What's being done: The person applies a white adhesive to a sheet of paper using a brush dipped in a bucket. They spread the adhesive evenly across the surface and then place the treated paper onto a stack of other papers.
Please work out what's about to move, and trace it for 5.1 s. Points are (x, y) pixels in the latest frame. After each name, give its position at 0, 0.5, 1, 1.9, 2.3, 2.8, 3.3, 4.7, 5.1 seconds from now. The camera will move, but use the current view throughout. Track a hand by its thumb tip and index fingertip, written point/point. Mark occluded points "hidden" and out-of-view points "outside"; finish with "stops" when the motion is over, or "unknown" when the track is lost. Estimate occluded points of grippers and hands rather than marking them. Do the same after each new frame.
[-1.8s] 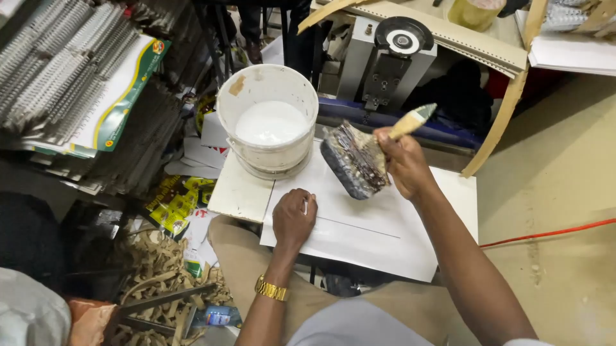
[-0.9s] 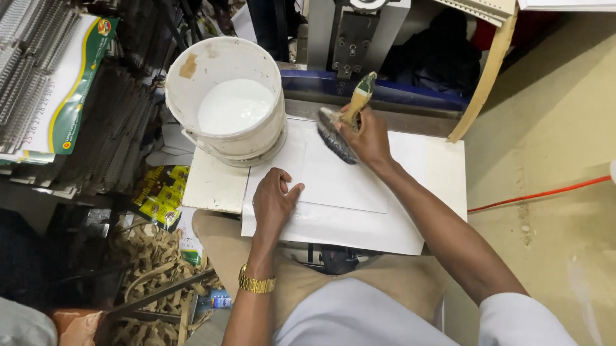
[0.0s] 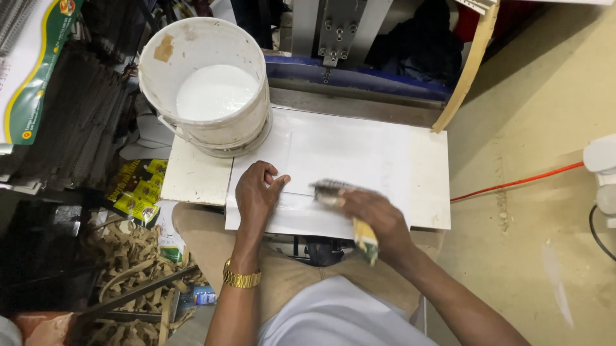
wide glue brush with wooden handle: (346, 210) (318, 182) (338, 167) (337, 135) (399, 155) (405, 123) (332, 94) stops
small white paper sheet: (332, 163) (332, 163) (332, 163) (332, 163) (332, 163) (332, 163) (332, 163) (304, 153) (301, 162)
left hand: (287, 177)/(276, 175) (251, 162)/(261, 167) (265, 165)/(265, 164) (285, 178)/(272, 171) (286, 176)/(274, 171) (271, 167)/(265, 167) (266, 165)/(265, 171) stops
right hand: (344, 223)/(343, 209) (320, 188)/(314, 177) (320, 172)/(331, 158) (334, 128)/(341, 120) (396, 149)/(407, 144) (400, 126)/(409, 114) (343, 93)/(351, 79) (297, 198)/(298, 168) (329, 154)/(343, 148)

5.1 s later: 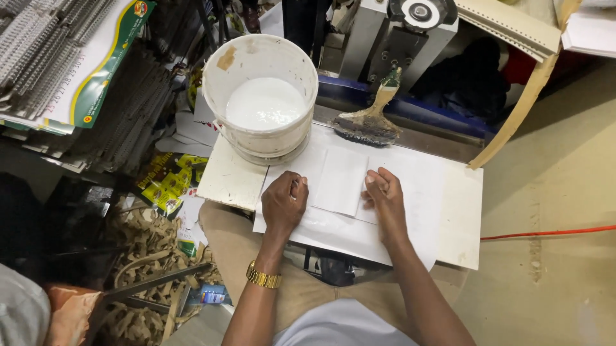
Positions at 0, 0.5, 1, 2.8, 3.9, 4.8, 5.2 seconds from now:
wide glue brush with wooden handle: (372, 117) (372, 117) (372, 117) (372, 117) (389, 108) (271, 58) (280, 111)
small white paper sheet: (340, 181) (333, 178) (302, 200) outside hidden hidden hidden
right hand: (367, 177)/(380, 171) (339, 176)/(343, 176) (315, 199)/(311, 197) outside (380, 109)/(393, 86) (255, 62)/(266, 57) (295, 125)/(287, 109)

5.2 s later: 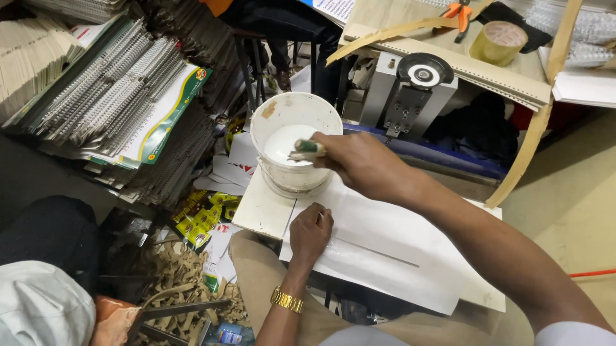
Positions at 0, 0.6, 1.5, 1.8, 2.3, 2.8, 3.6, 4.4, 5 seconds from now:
wide glue brush with wooden handle: (306, 152) (400, 185) (380, 175) (418, 222) (382, 286) (365, 265) (355, 266) (393, 197) (419, 229)
left hand: (328, 211)/(326, 216) (328, 209)/(325, 212) (342, 224)/(327, 217) (342, 224)/(329, 218) (343, 223)/(332, 220) (334, 214)/(330, 216) (313, 203)/(321, 209) (344, 221)/(328, 213) (343, 222)/(330, 215)
right hand: (319, 160)/(313, 148) (418, 171)/(412, 168) (373, 180)/(382, 168) (415, 212)/(427, 211) (380, 279)/(378, 277) (366, 264)/(363, 261) (354, 263)/(349, 258) (392, 191)/(402, 185) (413, 224)/(425, 226)

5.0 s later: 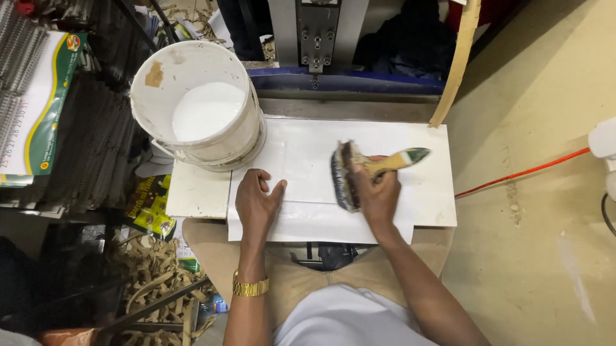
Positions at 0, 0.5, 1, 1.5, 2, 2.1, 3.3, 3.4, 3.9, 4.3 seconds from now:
wide glue brush with wooden handle: (366, 170) (383, 154) (338, 99) (326, 99) stops
small white paper sheet: (318, 173) (318, 173) (318, 173) (318, 173) (329, 173) (329, 172) (300, 163) (299, 164) (292, 172) (286, 176)
left hand: (284, 184)/(269, 180) (282, 184)/(269, 182) (269, 178)/(268, 183) (270, 178)/(269, 184) (270, 178)/(270, 185) (270, 178)/(270, 185) (265, 177)/(267, 183) (264, 176)/(268, 183) (263, 179)/(265, 187) (251, 181)/(260, 192)
right hand: (355, 169)/(369, 167) (376, 149)/(392, 146) (332, 107)/(334, 92) (388, 127)/(389, 121) (386, 177)/(378, 168) (384, 178)/(375, 169) (298, 189)/(297, 173) (297, 189)/(298, 173) (318, 157)/(337, 146) (285, 172)/(299, 155)

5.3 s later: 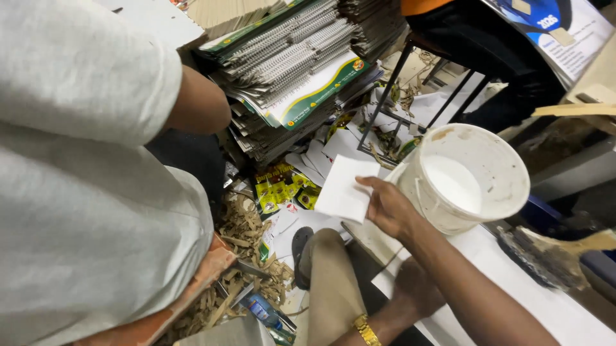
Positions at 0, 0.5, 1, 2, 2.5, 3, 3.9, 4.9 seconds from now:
wide glue brush with wooden handle: (558, 256) (558, 256) (558, 256) (551, 254) (566, 148) (502, 147) (562, 303) (550, 319)
small white paper sheet: (346, 188) (192, 7) (190, 15) hidden hidden hidden hidden hidden
right hand: (358, 181)/(354, 175) outside/(204, 4) (252, 131)/(247, 123) (555, 263)/(569, 251) (585, 151)/(583, 129) (503, 143)/(507, 140) (566, 303)/(579, 285) (565, 315)/(573, 325)

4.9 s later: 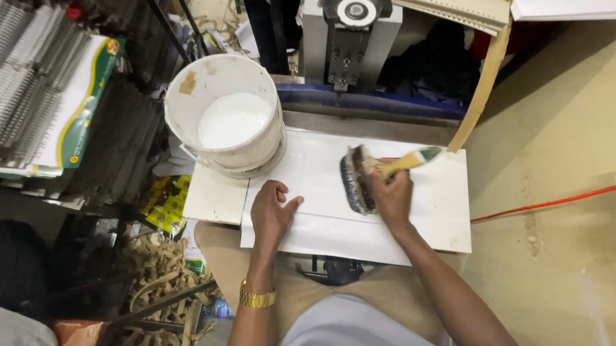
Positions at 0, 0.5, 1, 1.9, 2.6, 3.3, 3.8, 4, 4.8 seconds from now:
wide glue brush with wooden handle: (377, 173) (400, 192) (354, 248) (306, 248) (332, 179) (424, 173) (421, 197) (412, 175) (420, 161)
left hand: (300, 201)/(285, 194) (301, 202)/(290, 200) (303, 200)/(289, 201) (257, 188)/(274, 192) (301, 206)/(283, 190) (299, 199)/(285, 194) (298, 199)/(286, 194) (299, 199)/(286, 194) (290, 197)/(284, 197)
right hand: (369, 169)/(383, 170) (386, 188)/(400, 184) (352, 251)/(349, 243) (310, 254)/(305, 246) (326, 184)/(329, 164) (418, 166)/(437, 165) (416, 191)/(431, 196) (404, 168)/(420, 170) (412, 156)/(428, 150)

